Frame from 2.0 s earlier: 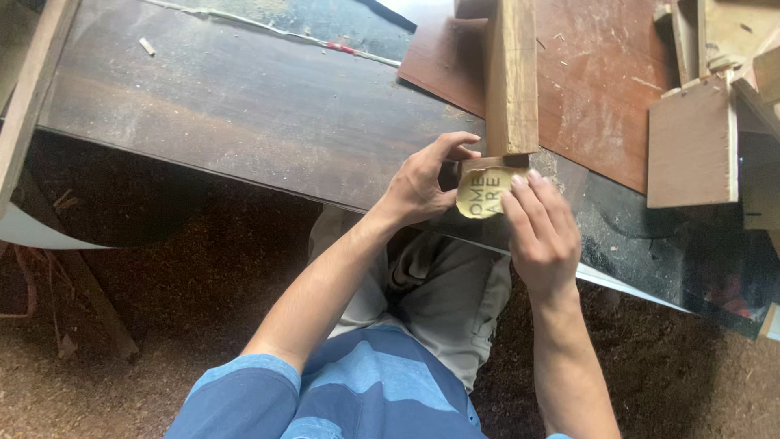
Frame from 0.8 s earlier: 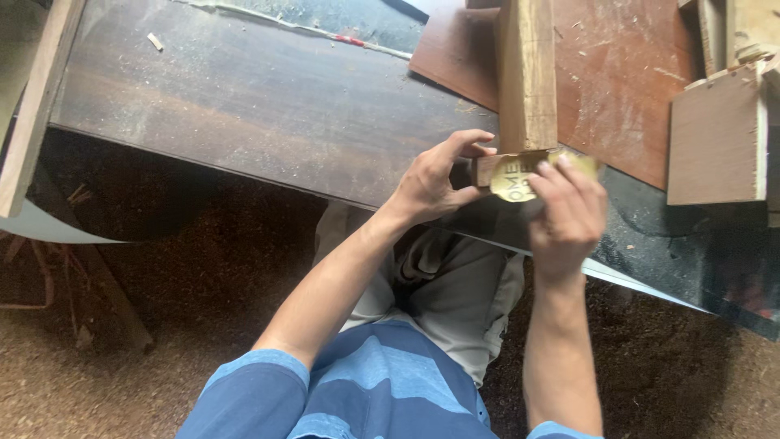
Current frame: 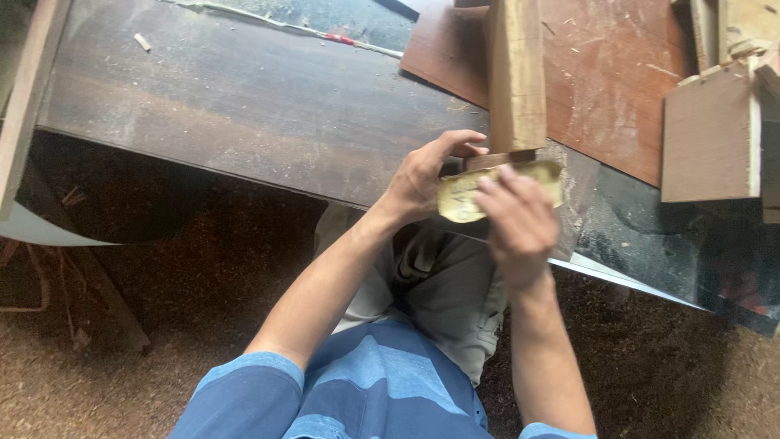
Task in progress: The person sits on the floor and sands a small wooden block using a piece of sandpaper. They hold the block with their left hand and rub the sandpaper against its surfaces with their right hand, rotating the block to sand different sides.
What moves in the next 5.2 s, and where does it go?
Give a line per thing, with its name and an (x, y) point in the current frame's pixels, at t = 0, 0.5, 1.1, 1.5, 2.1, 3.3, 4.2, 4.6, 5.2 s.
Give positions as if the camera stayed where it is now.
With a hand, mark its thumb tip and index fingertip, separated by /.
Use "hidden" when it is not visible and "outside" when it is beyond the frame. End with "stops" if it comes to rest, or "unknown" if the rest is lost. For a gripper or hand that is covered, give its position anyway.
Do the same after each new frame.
U-shaped wooden block: (519, 83) (516, 84) (515, 84) (516, 80) (494, 75) (472, 131) (446, 140) (414, 130) (389, 112)
yellow sandpaper piece: (497, 190) (520, 182) (517, 177) (495, 184) (524, 181) (392, 165) (489, 134) (509, 141) (481, 180)
left hand: (481, 191)/(481, 136) (481, 189)/(480, 137) (481, 192)/(479, 139) (479, 194)/(479, 141) (432, 179)/(446, 144) (420, 167)/(407, 136) (381, 141)/(384, 119) (453, 206)/(477, 143) (416, 173)/(429, 132)
right hand: (509, 193)/(495, 187) (529, 193)/(516, 181) (516, 184)/(509, 174) (500, 190)/(487, 183) (540, 193)/(533, 188) (419, 170)/(404, 154) (501, 154)/(498, 141) (517, 167)/(515, 155) (476, 199)/(468, 191)

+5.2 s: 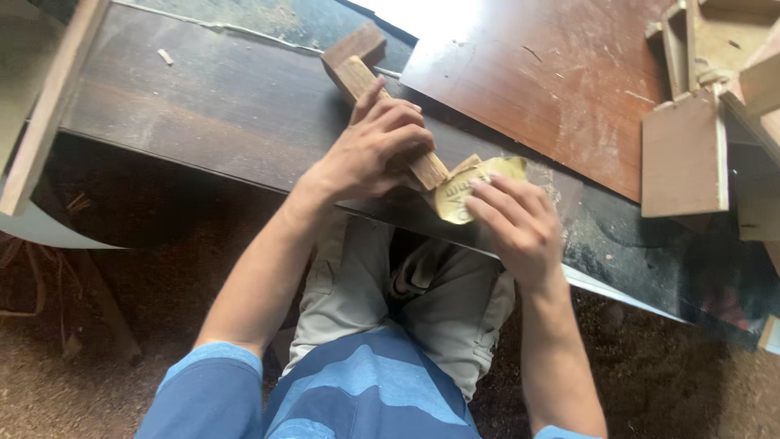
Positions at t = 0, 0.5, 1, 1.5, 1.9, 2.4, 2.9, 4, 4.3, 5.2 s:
yellow sandpaper piece: (478, 189) (464, 195) (460, 207) (457, 202) (448, 208) (468, 186) (473, 191) (453, 216) (461, 202) (480, 183)
right hand: (473, 207)/(465, 200) (472, 208)/(453, 191) (459, 202)/(447, 194) (461, 204)/(451, 190) (458, 195)/(442, 190) (470, 194)/(452, 184) (471, 190)/(454, 184) (465, 207)/(454, 195) (463, 196)/(450, 187) (477, 198)/(464, 188)

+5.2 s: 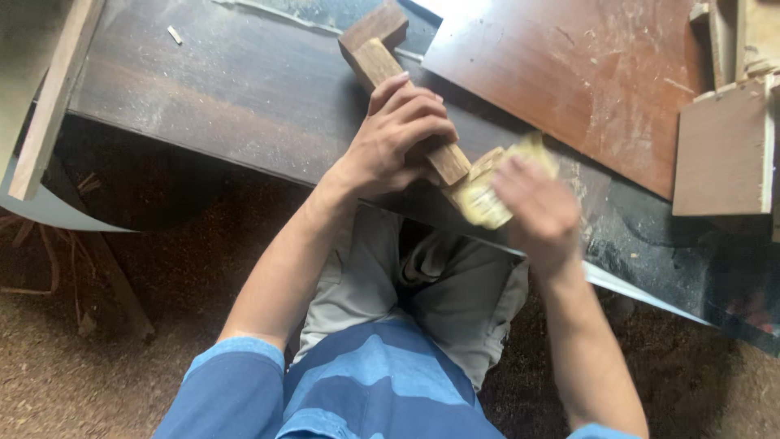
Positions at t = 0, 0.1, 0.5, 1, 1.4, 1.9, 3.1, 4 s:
yellow sandpaper piece: (505, 182) (478, 213) (495, 201) (480, 217) (478, 206) (488, 191) (506, 171) (488, 189)
right hand: (501, 197)/(488, 186) (489, 205)/(476, 194) (492, 199)/(479, 192) (488, 207)/(478, 198) (479, 201)/(471, 188) (495, 189)/(479, 181) (497, 181)/(482, 174) (487, 199)/(476, 192)

